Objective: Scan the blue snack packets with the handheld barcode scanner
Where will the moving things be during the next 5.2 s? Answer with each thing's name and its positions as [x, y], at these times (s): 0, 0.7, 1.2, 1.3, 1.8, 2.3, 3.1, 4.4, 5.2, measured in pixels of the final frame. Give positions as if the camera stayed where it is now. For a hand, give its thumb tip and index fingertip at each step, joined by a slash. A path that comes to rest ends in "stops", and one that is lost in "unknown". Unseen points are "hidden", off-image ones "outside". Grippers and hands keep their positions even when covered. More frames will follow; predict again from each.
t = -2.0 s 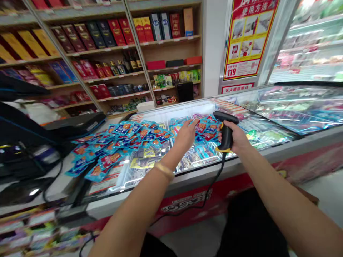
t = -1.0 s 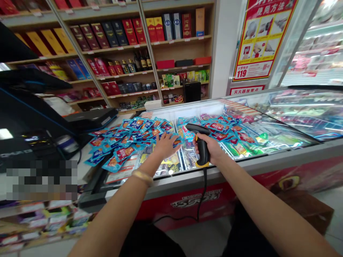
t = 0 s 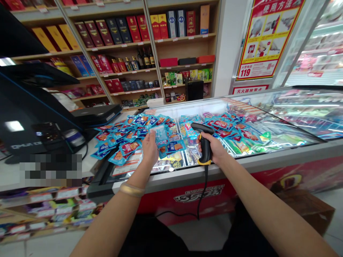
black and yellow barcode scanner: [205, 142] [200, 143] [195, 144] [194, 144] [219, 132] [248, 125] [207, 139] [206, 142] [218, 137]
blue snack packet: [159, 134] [165, 134] [167, 133] [167, 133] [189, 127] [213, 124] hidden hidden hidden
blue snack packet: [173, 147] [173, 147] [173, 147] [173, 147] [173, 147] [173, 147] [179, 139] [181, 129] [194, 128]
left hand: [153, 128]/[158, 131] [168, 137]/[167, 134] [168, 137]/[168, 132] [169, 137]/[168, 132] [177, 131]/[182, 122] [228, 135]/[221, 121] [182, 143]/[180, 136] [178, 136]/[177, 139] [184, 134]/[188, 127]
right hand: [200, 133]/[199, 138] [192, 135]/[192, 141] [187, 137]/[187, 142] [186, 138]/[186, 142] [214, 124]/[211, 128] [245, 119]/[243, 121] [202, 130]/[200, 134] [201, 134]/[199, 139] [213, 127]/[210, 131]

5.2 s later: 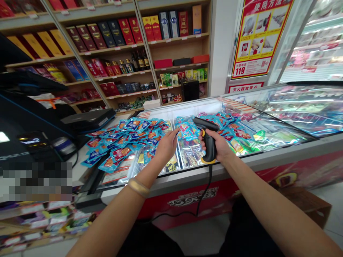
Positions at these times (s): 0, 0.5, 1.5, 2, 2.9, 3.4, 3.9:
black and yellow barcode scanner: [209, 139] [242, 129] [202, 142] [201, 147] [195, 156] [210, 144] [231, 130]
blue snack packet: [186, 131] [208, 124] hidden hidden hidden hidden hidden
blue snack packet: [151, 153] [151, 153] [159, 153] [156, 142] [164, 145] [185, 132] [201, 128]
left hand: [176, 137]/[180, 130] [220, 130]/[215, 120] [168, 155]/[167, 148] [151, 145]/[156, 145] [163, 150]/[163, 146] [170, 143]/[175, 131] [216, 139]/[209, 126]
right hand: [204, 130]/[202, 134] [239, 120]/[237, 123] [197, 134]/[196, 138] [194, 138]/[193, 142] [186, 149]/[188, 155] [204, 133]/[201, 138] [227, 122]/[225, 125]

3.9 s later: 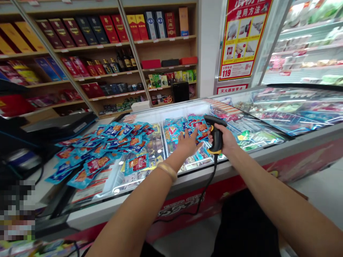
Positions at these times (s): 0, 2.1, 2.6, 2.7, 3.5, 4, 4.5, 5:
black and yellow barcode scanner: [217, 133] [174, 169] [187, 154] [199, 145] [220, 131] [179, 152] [181, 152] [179, 158]
blue snack packet with red label: [137, 163] [130, 159] [142, 150] [169, 135] hidden hidden hidden hidden
blue snack packet: hidden hidden hidden hidden [137, 143] [131, 145] [137, 142] [147, 147]
left hand: [203, 143]/[196, 129] [126, 153]/[132, 155] [141, 147]/[144, 142] [159, 140]/[162, 132] [184, 138]/[180, 124] [144, 148]/[145, 143] [132, 136]/[136, 137] [152, 147]/[152, 147]
right hand: [213, 125]/[211, 129] [160, 164]/[165, 169] [178, 144]/[178, 150] [191, 135]/[190, 140] [215, 122]/[213, 126] [172, 142]/[172, 147] [175, 142]/[174, 148] [172, 147]/[171, 152]

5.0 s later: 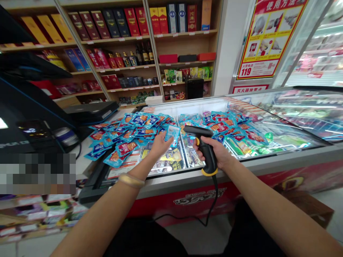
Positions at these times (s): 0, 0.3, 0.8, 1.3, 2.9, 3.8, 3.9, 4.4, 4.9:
black and yellow barcode scanner: [206, 148] [205, 148] [206, 147] [249, 126] [210, 145] [209, 147] [208, 146] [242, 128] [254, 128]
blue snack packet: [172, 136] [172, 136] [173, 135] [214, 122] hidden hidden hidden hidden hidden
blue snack packet: hidden hidden hidden [163, 139] [171, 133] [176, 135] [175, 135] [201, 125] [215, 123]
left hand: [175, 137]/[173, 137] [174, 137]/[174, 138] [174, 137]/[174, 136] [220, 131]/[216, 118] [164, 129]/[169, 135] [180, 140]/[178, 135] [179, 140]/[179, 134] [197, 122]/[201, 114] [226, 135]/[223, 121]
right hand: [199, 137]/[197, 143] [197, 138]/[196, 144] [200, 136]/[197, 141] [246, 119]/[242, 122] [203, 135]/[201, 139] [201, 135]/[200, 142] [200, 135]/[200, 141] [240, 118]/[235, 122] [252, 119]/[249, 124]

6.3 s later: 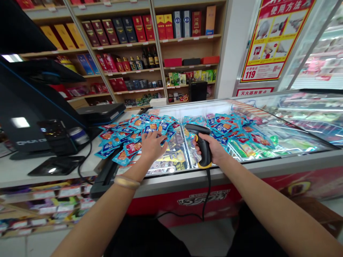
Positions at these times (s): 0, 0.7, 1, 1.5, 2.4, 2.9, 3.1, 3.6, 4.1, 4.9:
black and yellow barcode scanner: [203, 144] [201, 145] [201, 146] [200, 146] [252, 127] [256, 127] [236, 131] [208, 146] [207, 149] [206, 150]
blue snack packet: [153, 138] [157, 134] [163, 133] [170, 135] [219, 125] hidden hidden hidden hidden hidden
blue snack packet: hidden [166, 151] [166, 151] [166, 151] [166, 151] [166, 151] [165, 150] [163, 149] [171, 140] [171, 140]
left hand: [164, 142]/[166, 139] [151, 130]/[154, 135] [161, 132]/[161, 129] [168, 139]/[166, 131] [226, 132]/[222, 122] [211, 136]/[208, 118] [182, 147]/[183, 132] [167, 151]/[170, 145] [173, 140]/[172, 140] [172, 140]/[173, 140]
right hand: [197, 134]/[196, 139] [195, 136]/[194, 141] [194, 137]/[192, 142] [194, 138]/[193, 143] [251, 119]/[247, 122] [255, 119]/[251, 122] [234, 121]/[229, 124] [202, 136]/[202, 140] [199, 139]/[198, 144] [197, 140]/[198, 146]

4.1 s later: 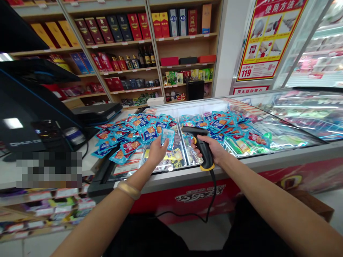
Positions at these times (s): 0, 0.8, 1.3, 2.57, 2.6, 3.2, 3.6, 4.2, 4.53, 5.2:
black and yellow barcode scanner: [202, 146] [201, 148] [239, 125] [202, 135] [201, 136] [202, 140] [202, 141] [199, 144] [199, 144] [230, 126]
blue snack packet: [168, 138] [168, 138] [201, 124] hidden hidden hidden hidden hidden hidden hidden
blue snack packet: hidden hidden hidden [146, 133] [146, 133] [140, 133] [158, 129] [169, 132] [169, 133] [198, 127]
left hand: [169, 139]/[169, 138] [169, 139]/[169, 139] [197, 120]/[199, 112] [158, 137]/[148, 126] [157, 137]/[149, 126] [143, 132]/[142, 125] [154, 128]/[153, 122] [171, 137]/[171, 131] [170, 137]/[171, 132] [212, 131]/[202, 123]
right hand: [195, 137]/[194, 142] [193, 138]/[193, 144] [237, 117]/[233, 120] [199, 125]/[197, 130] [197, 127]/[196, 131] [197, 130]/[196, 135] [197, 132]/[195, 136] [192, 134]/[192, 140] [192, 135]/[192, 140] [228, 118]/[226, 121]

